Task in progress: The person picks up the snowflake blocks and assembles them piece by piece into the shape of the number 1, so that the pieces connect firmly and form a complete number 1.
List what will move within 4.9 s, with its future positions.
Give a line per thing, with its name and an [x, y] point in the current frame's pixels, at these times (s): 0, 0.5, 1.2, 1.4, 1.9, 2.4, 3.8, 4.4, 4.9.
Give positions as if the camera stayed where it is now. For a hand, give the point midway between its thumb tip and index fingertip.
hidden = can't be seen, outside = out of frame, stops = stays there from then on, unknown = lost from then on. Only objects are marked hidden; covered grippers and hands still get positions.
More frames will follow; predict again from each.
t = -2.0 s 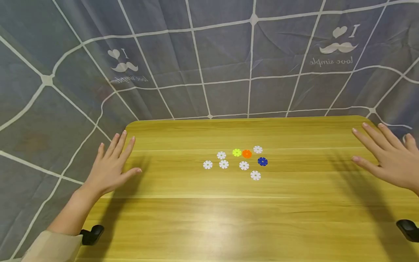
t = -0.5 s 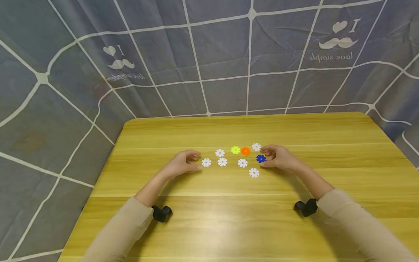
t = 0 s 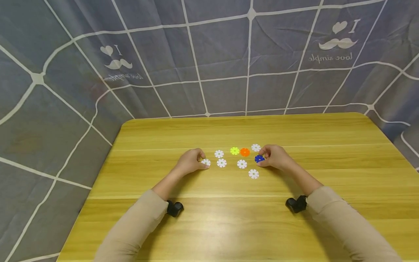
white snowflake block: [206, 163] [206, 164] [213, 173] [216, 172] [224, 173] [228, 176] [230, 173] [232, 175] [230, 178]
blue snowflake block: [259, 159] [260, 158] [251, 163] [246, 165] [235, 169] stops
left hand: [205, 163] [205, 165] [212, 171] [215, 172] [222, 171] [226, 174] [227, 169] [230, 169] [232, 168]
right hand: [257, 160] [259, 159] [250, 162] [245, 164] [234, 169] stops

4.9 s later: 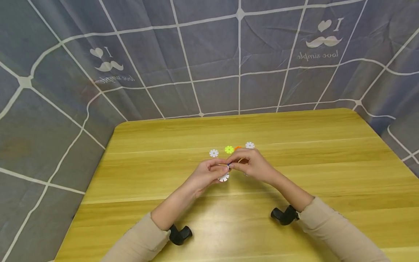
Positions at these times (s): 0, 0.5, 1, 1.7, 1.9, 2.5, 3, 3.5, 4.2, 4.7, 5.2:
white snowflake block: [248, 172] [248, 172] [248, 172] [249, 172] [247, 168] [240, 159] [235, 160] [232, 163] [231, 165] [229, 164] [226, 163]
right hand: [225, 166] [239, 166] [244, 173] [246, 172] [243, 169] [238, 158] [232, 158] [228, 160] [228, 162] [227, 161] [225, 160]

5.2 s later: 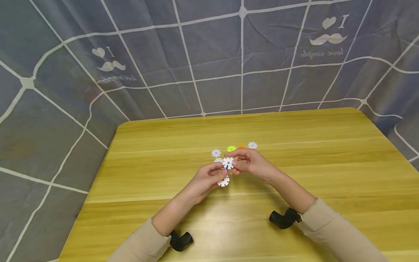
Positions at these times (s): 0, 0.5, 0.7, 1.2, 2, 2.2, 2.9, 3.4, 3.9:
white snowflake block: [223, 180] [225, 179] [224, 180] [226, 185] [229, 188] [227, 187] stops
blue snowflake block: [227, 170] [229, 169] [229, 170] [229, 176] [232, 179] [229, 177] stops
white snowflake block: [228, 163] [230, 163] [231, 164] [231, 168] [234, 170] [232, 169] stops
right hand: [227, 160] [229, 160] [230, 162] [230, 166] [237, 168] [243, 164] [256, 149] [253, 144] [250, 146]

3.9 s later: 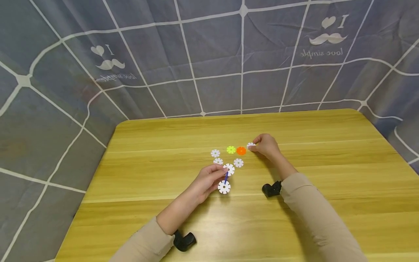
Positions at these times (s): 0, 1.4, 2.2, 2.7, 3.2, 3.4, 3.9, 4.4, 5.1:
white snowflake block: [251, 146] [240, 156] [232, 160] [230, 161] [227, 159] stops
right hand: [250, 146] [238, 154] [230, 156] [229, 157] [225, 156] [223, 156] [221, 156] [219, 160] [222, 161]

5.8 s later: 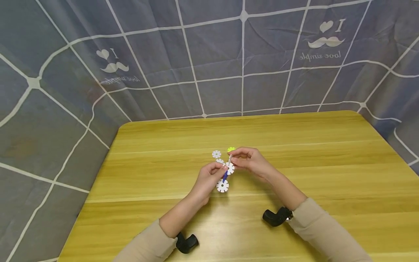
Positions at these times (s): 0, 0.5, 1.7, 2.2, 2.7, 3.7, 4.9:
white snowflake block: [223, 186] [224, 187] [222, 193] [223, 195] [224, 196] [225, 194] [221, 199]
blue snowflake block: [225, 176] [226, 178] [223, 183] [225, 186] [225, 186] [226, 183] [223, 188]
white snowflake block: [229, 169] [231, 170] [227, 175] [226, 177] [226, 178] [227, 175] [226, 180]
white snowflake block: [230, 159] [231, 160] [227, 165] [228, 167] [227, 167] [226, 165] [227, 171]
orange snowflake block: hidden hidden [241, 151] [241, 151] [240, 151] [240, 153] [227, 164]
right hand: [227, 159] [228, 161] [239, 153] [242, 151] [238, 152] [236, 151] [224, 160]

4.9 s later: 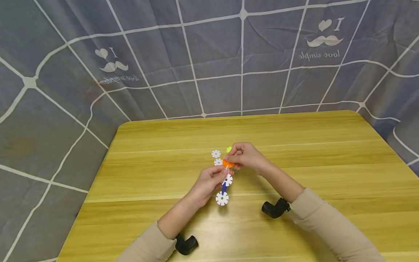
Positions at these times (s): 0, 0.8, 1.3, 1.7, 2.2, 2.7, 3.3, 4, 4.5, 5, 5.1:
orange snowflake block: [228, 162] [227, 162] [227, 159] [228, 161] [226, 163] [226, 163] [222, 163] [220, 164] [222, 166] stops
white snowflake block: [240, 163] [240, 163] [240, 163] [240, 163] [240, 163] [240, 163] [240, 163] [239, 163] [236, 158] [229, 154] [229, 155]
left hand: [228, 171] [226, 168] [225, 166] [226, 167] [225, 165] [224, 165] [220, 164] [219, 166] [221, 167] stops
right hand: [225, 159] [225, 158] [228, 159] [228, 160] [226, 162] [230, 158] [238, 159] [236, 165] [233, 157] [227, 152] [226, 152]

